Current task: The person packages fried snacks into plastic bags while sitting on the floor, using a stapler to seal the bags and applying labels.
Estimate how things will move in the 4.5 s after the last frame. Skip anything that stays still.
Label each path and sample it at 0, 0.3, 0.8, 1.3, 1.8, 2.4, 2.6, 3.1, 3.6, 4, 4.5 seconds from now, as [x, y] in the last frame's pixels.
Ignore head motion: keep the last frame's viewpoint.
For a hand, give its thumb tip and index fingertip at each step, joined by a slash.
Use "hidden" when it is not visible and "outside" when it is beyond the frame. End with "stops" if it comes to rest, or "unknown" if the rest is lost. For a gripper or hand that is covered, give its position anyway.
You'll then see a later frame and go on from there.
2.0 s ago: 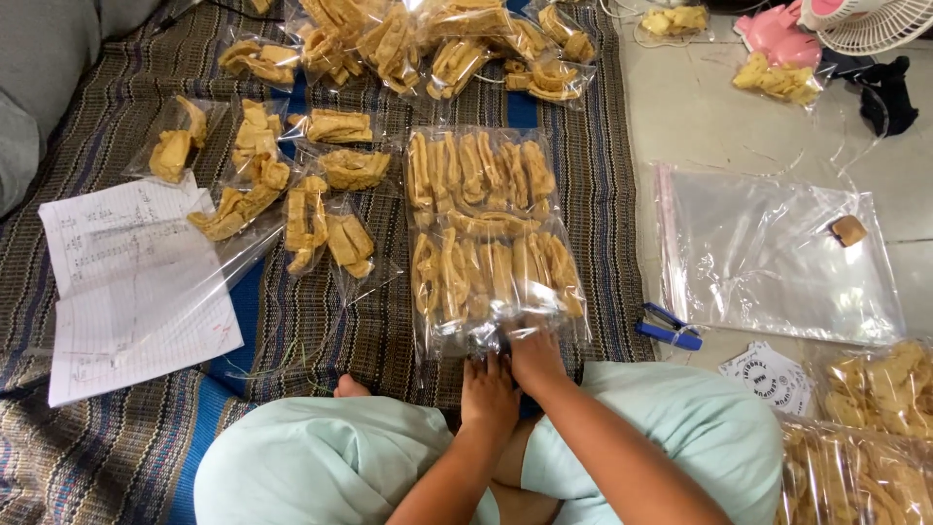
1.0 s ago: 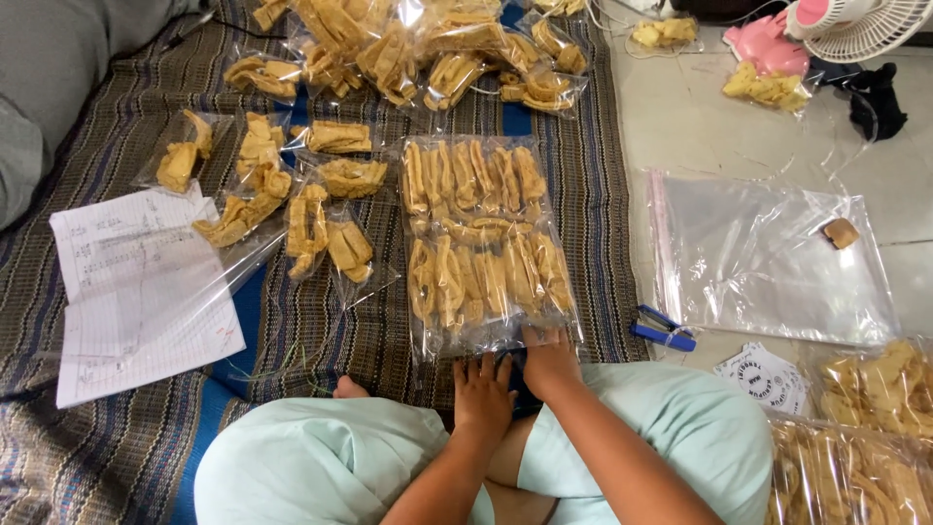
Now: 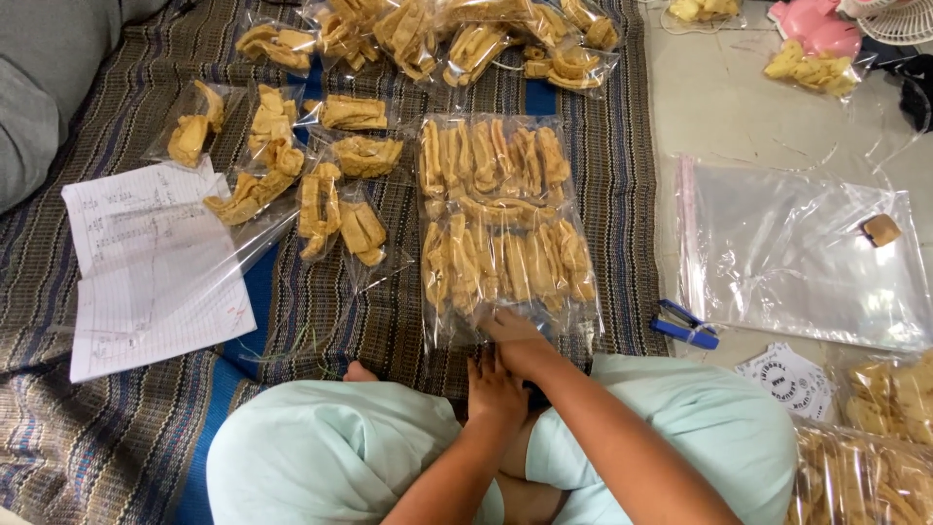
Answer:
large clear bag with two rows of fried snacks: [503, 227] [506, 235] [505, 237] [505, 236] [552, 317] [528, 416] [521, 413] [525, 430] [564, 486] [578, 446] [575, 419]
left hand: [529, 388]/[511, 356] [505, 405]/[507, 397] [417, 325]/[413, 334] [420, 331]/[422, 336] [396, 356]/[403, 373] [374, 513]/outside [349, 523]/outside outside [334, 513]/[336, 519] [362, 451]/[352, 430] [381, 433]/[385, 427]
right hand: [475, 306]/[491, 307] [549, 385]/[515, 368] [605, 322]/[603, 321] [597, 323]/[598, 324] [716, 340]/[720, 349] [734, 522]/[715, 495] outside outside [813, 461]/[831, 461] [783, 431]/[799, 417] [887, 463]/[802, 384]

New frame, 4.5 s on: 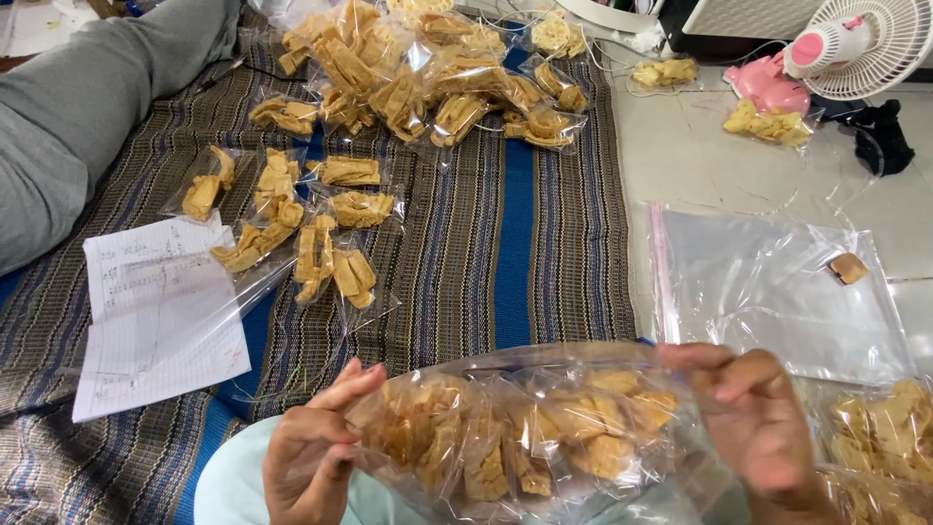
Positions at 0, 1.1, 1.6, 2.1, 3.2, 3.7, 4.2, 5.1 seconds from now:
large clear bag with two rows of fried snacks: [518, 430] [454, 425] [458, 431] [521, 424] [535, 418] [533, 425] [525, 426] [511, 408]
left hand: [346, 444]/[352, 440] [349, 432]/[356, 429] [334, 426]/[343, 423] [329, 428]/[336, 425] [345, 403]/[356, 401] [371, 432]/[368, 431] [353, 419]/[401, 445] [341, 400]/[347, 417]
right hand: [787, 463]/[723, 398] [530, 464]/[482, 431] [582, 426]/[497, 412] [720, 407]/[697, 364] [750, 444]/[730, 420] [727, 459]/[716, 442] [736, 470]/[709, 464] unknown

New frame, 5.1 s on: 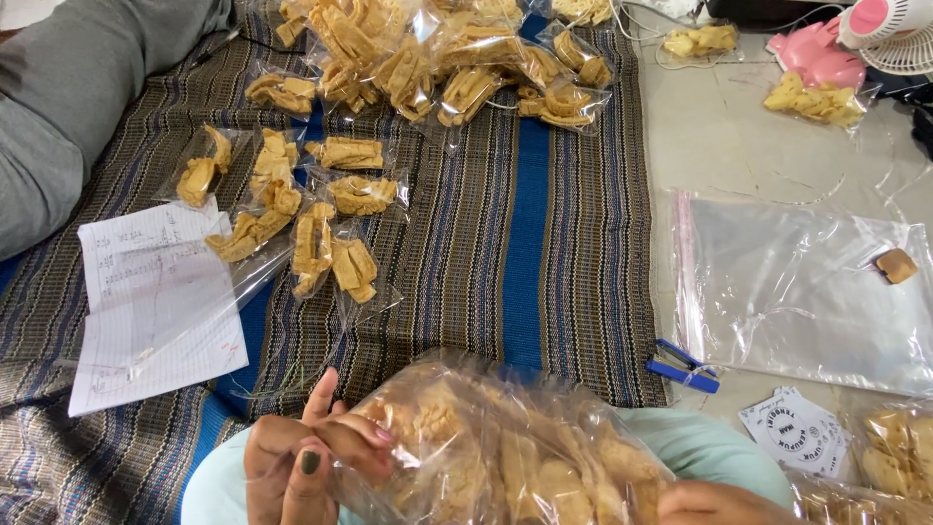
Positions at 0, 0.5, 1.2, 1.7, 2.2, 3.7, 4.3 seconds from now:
large clear bag with two rows of fried snacks: [507, 449] [512, 466] [520, 515] [517, 511] [518, 505] [509, 501] [508, 479]
left hand: [310, 442]/[319, 457] [321, 471]/[329, 488] [305, 524]/[315, 508] [280, 513]/[281, 508] [277, 502]/[275, 491] outside/[309, 487] [266, 462]/[290, 462]

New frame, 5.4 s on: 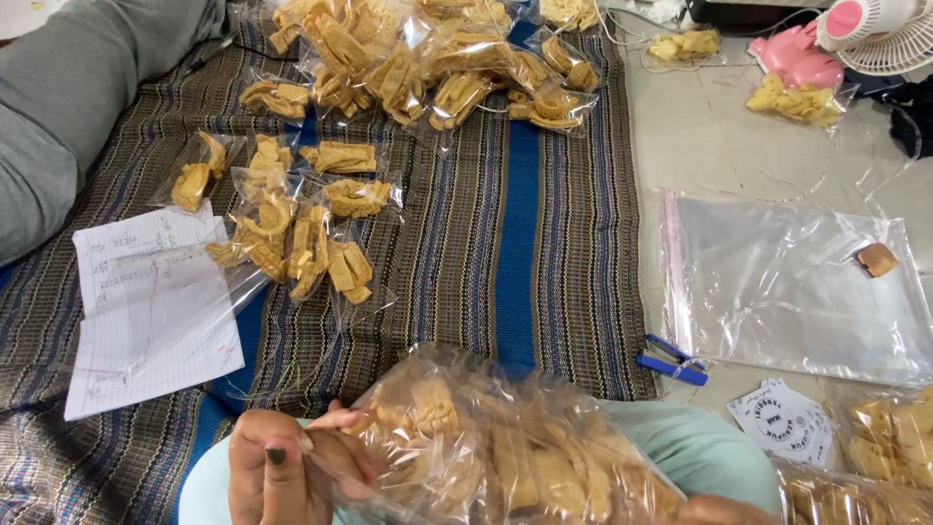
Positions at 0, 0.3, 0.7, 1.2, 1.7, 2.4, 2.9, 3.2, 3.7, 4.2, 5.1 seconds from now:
large clear bag with two rows of fried snacks: [503, 445] [513, 456] [518, 487] [510, 483] [505, 485] [500, 481] [504, 476] [509, 469] [535, 292] [518, 272] [514, 267]
left hand: [276, 438]/[302, 447] [286, 474]/[313, 488] [287, 463]/[314, 473] [299, 481]/[325, 502] outside outside unknown
right hand: [356, 445]/[354, 417] outside [733, 512]/[744, 521] [707, 483]/[716, 520] outside outside outside outside [678, 397]/[676, 399] [599, 351]/[604, 342] [465, 320]/[468, 279]

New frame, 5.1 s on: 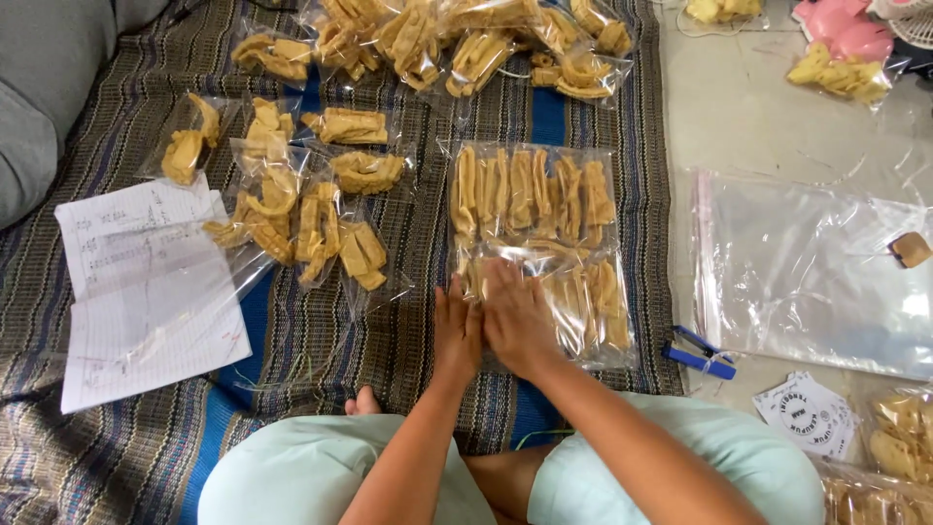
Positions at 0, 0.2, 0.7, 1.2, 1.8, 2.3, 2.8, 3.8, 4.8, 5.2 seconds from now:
large clear bag with two rows of fried snacks: [539, 251] [536, 247] [534, 248] [573, 329] [577, 502] [487, 485] outside outside [518, 519] [517, 518]
left hand: [477, 295]/[456, 269] [490, 306]/[457, 275] [485, 312]/[451, 276] [430, 333]/[437, 272] [354, 476]/[405, 386] [329, 522]/[360, 445] outside/[526, 456] outside outside outside
right hand: [485, 307]/[488, 262] [521, 285]/[539, 245] [570, 270]/[594, 237] [651, 320]/[663, 284] [715, 478]/[646, 430] outside/[551, 430] outside/[576, 447] outside outside outside

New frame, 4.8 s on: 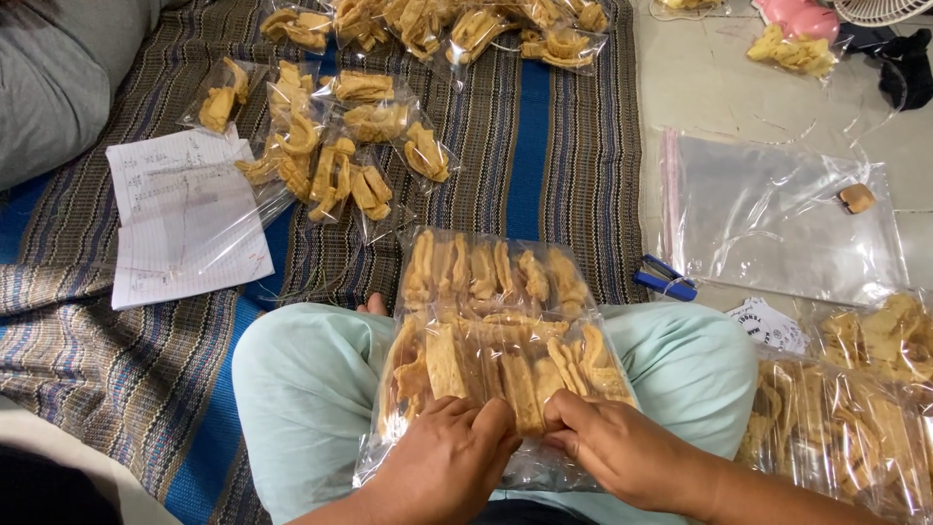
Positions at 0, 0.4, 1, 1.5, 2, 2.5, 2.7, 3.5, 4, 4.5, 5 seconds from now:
left hand: [514, 431]/[493, 438] [504, 436]/[493, 443] [503, 451]/[494, 465] [478, 457]/[481, 407] [475, 456]/[481, 399] [469, 398]/[468, 380] [501, 399]/[503, 377] [524, 404]/[511, 396] [520, 404]/[499, 411] [505, 403]/[491, 409] [524, 452]/[522, 410]
right hand: [552, 439]/[557, 435] [549, 452]/[556, 454] [536, 460]/[545, 419] [552, 447]/[569, 405] [578, 453]/[575, 400] [589, 426]/[577, 400] [580, 404]/[568, 390] [578, 405]/[580, 413] [577, 411]/[556, 406] [554, 433]/[567, 431] [554, 454]/[558, 445]

